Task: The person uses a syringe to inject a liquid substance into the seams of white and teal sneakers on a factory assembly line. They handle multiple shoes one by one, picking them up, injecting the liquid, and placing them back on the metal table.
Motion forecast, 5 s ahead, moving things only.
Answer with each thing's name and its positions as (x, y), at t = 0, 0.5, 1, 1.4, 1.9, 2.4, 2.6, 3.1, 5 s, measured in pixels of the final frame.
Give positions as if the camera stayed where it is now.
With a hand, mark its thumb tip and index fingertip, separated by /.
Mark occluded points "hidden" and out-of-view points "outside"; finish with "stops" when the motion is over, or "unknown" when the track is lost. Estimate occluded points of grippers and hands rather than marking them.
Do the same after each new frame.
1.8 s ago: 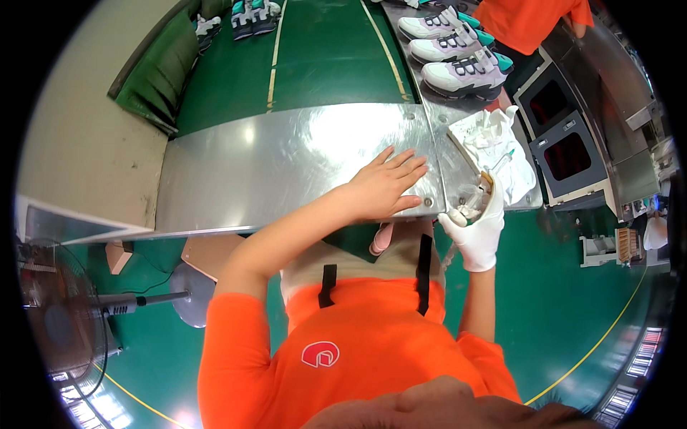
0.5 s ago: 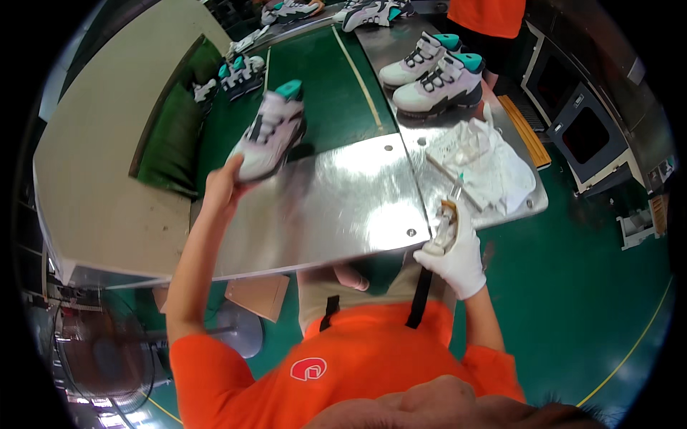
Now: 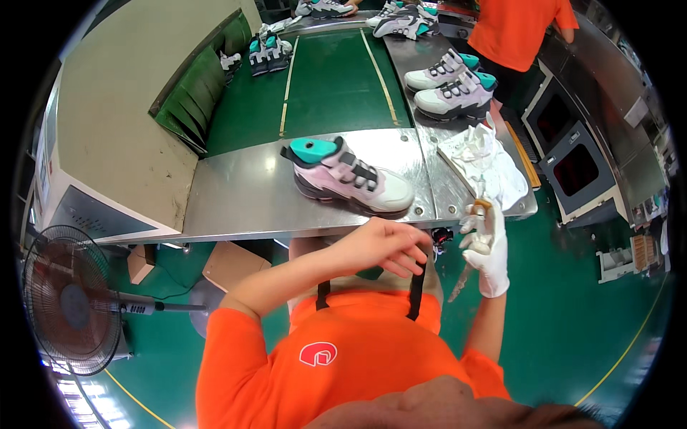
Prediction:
syringe with teal needle: (478, 214) (493, 203) (479, 193) (384, 161) (388, 164) (465, 201) (463, 200) (378, 167) (413, 178)
white and teal sneaker: (349, 179) (337, 191) (309, 184) (305, 175) (306, 174) (328, 177) (327, 177) (308, 176) (317, 177)
left hand: (408, 234)/(417, 224) (320, 213)/(328, 192) (299, 215)/(303, 208) (302, 198)/(308, 189) (304, 197)/(309, 189) (297, 197)/(303, 190) (297, 197)/(302, 190) (302, 200)/(307, 188) (300, 203)/(304, 192)
right hand: (461, 252)/(480, 198) (487, 245)/(489, 187) (484, 216)/(478, 184) (440, 152)/(392, 154) (433, 148)/(393, 159) (442, 245)/(469, 190) (448, 247)/(469, 191) (431, 151)/(383, 164) (463, 169)/(421, 178)

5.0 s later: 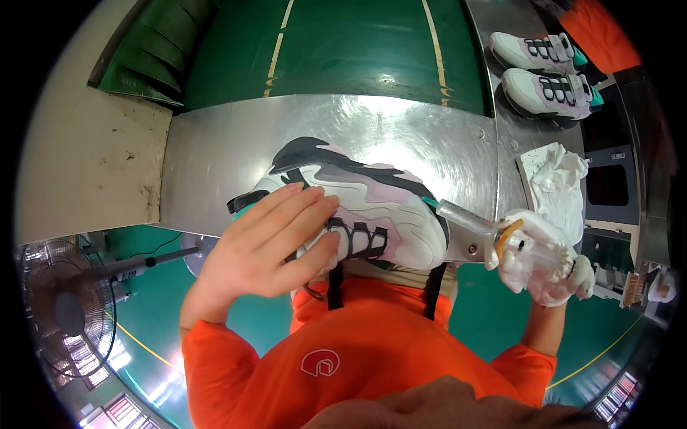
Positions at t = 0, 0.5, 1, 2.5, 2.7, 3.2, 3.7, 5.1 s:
syringe with teal needle: (488, 231) (491, 253) (481, 280) (427, 265) (424, 264) (439, 258) (467, 215) (458, 202)
white and teal sneaker: (349, 207) (349, 227) (352, 235) (370, 190) (371, 189) (338, 186) (344, 213) (332, 187)
left hand: (317, 238)/(325, 233) (319, 269)/(328, 265) (333, 277)/(330, 272) (318, 223)/(328, 163) (321, 235)/(322, 162) (434, 212)/(431, 190) (318, 143)/(340, 72) (345, 179)/(327, 144)
right hand: (560, 276)/(494, 220) (542, 287)/(489, 241) (518, 344)/(480, 269) (409, 340)/(427, 282) (403, 343)/(427, 276) (431, 329)/(435, 267) (497, 293)/(463, 205) (399, 232)/(432, 200)

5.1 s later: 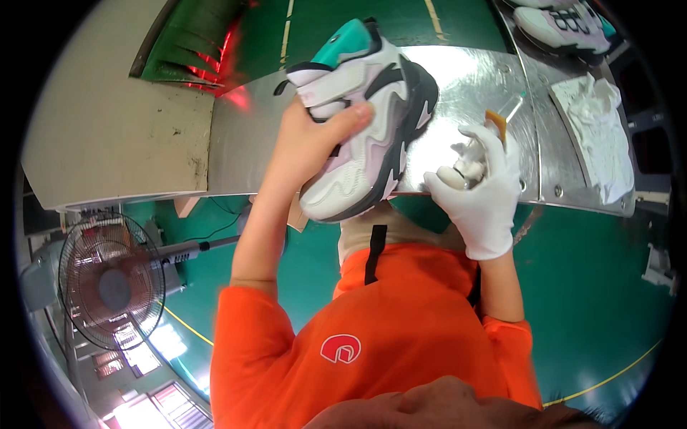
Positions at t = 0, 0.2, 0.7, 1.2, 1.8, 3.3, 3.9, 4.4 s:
syringe with teal needle: (494, 131) (505, 120) (513, 103) (532, 123) (475, 104) (573, 156) (593, 149) (585, 191)
white and teal sneaker: (363, 123) (372, 129) (387, 135) (370, 122) (363, 114) outside stops
white and teal sneaker: outside outside outside outside outside outside (334, 42) (421, 101)
left hand: (370, 107)/(354, 87) (384, 120)/(365, 95) (411, 141)/(377, 111) (391, 107)/(364, 78) (385, 90)/(369, 71) outside (302, 78)/(314, 91) (537, 240)/(542, 236)
right hand: (439, 170)/(466, 130) (444, 147)/(472, 115) (446, 137)/(478, 101) (481, 147)/(506, 112) (435, 167)/(427, 121) (527, 167)/(578, 145) (569, 163)/(603, 136) (545, 219)/(598, 176)

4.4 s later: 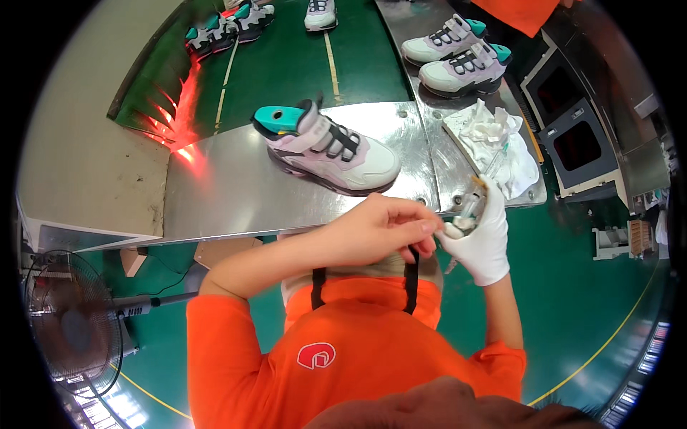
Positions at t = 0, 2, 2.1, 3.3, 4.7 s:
syringe with teal needle: (478, 191) (417, 202) (419, 205) (434, 234) (393, 227)
white and teal sneaker: (327, 150) (301, 196) (304, 195) (311, 213) (327, 163)
left hand: (431, 233)/(441, 232) (272, 233)/(268, 234) (272, 232)/(269, 233) (293, 251)/(277, 243) (283, 190)/(285, 135)
right hand: (448, 224)/(485, 175) (446, 218)/(421, 196) (452, 215)/(424, 200) (469, 267)/(435, 234) (391, 299)/(392, 235)

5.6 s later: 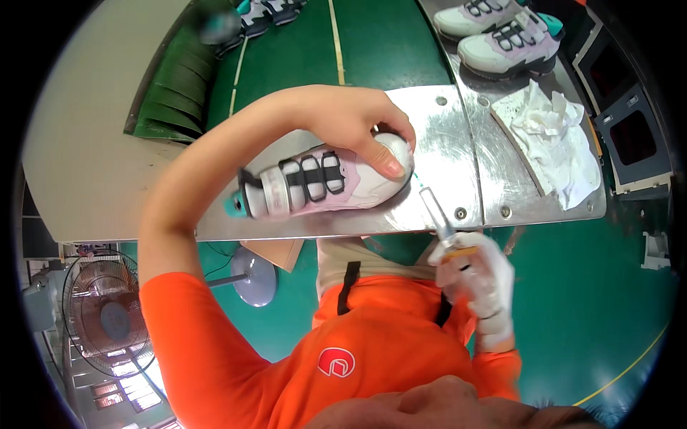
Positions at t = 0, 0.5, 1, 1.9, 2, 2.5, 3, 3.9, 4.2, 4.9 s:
syringe with teal needle: (445, 234) (320, 118) (366, 132) (416, 166) (447, 149) (526, 181) (533, 197) (491, 231) (542, 206) (460, 235)
white and teal sneaker: (322, 179) (248, 189) (267, 163) (274, 169) (277, 165) (312, 42) outside outside stops
white and teal sneaker: hidden hidden hidden outside outside outside outside (286, 136) (321, 191) (293, 228)
left hand: (391, 178)/(403, 150) (253, 126)/(266, 95) (253, 124)/(271, 112) (256, 122)/(276, 116) (263, 120)/(279, 114) (284, 24)/(293, 34) outside/(350, 11) (312, 162)/(266, 139) (342, 196)/(331, 116) (274, 257)/(270, 253)
right hand: (454, 269)/(449, 242) (422, 172)/(359, 110) (398, 139)/(377, 125) (466, 192)/(431, 155) (506, 187)/(461, 139) (477, 211)/(530, 176) (472, 223)/(525, 198) (463, 268)/(500, 200) (511, 245)/(546, 180) (525, 277)/(474, 221)

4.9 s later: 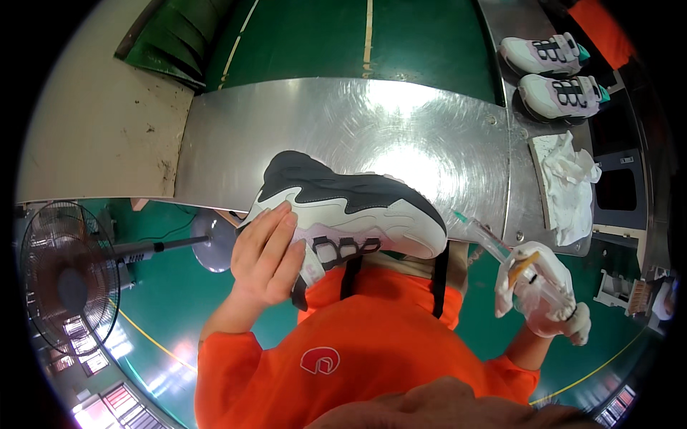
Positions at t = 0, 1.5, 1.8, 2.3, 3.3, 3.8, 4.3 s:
syringe with teal needle: (507, 257) (484, 277) (484, 282) (470, 284) (433, 253) (433, 249) (537, 208)
white and teal sneaker: (343, 218) (357, 229) (358, 230) (359, 224) (407, 173) (362, 174) (450, 251)
left hand: (295, 241)/(297, 239) (320, 258)/(301, 247) (320, 258)/(302, 247) (327, 254)/(305, 236) (344, 201)/(347, 124) (433, 186)/(425, 169) (423, 129)/(430, 71)
right hand: (560, 305)/(513, 246) (498, 331)/(479, 263) (504, 339)/(484, 271) (478, 374)/(474, 281) (410, 327)/(432, 265) (419, 324)/(428, 254) (586, 305)/(533, 191)

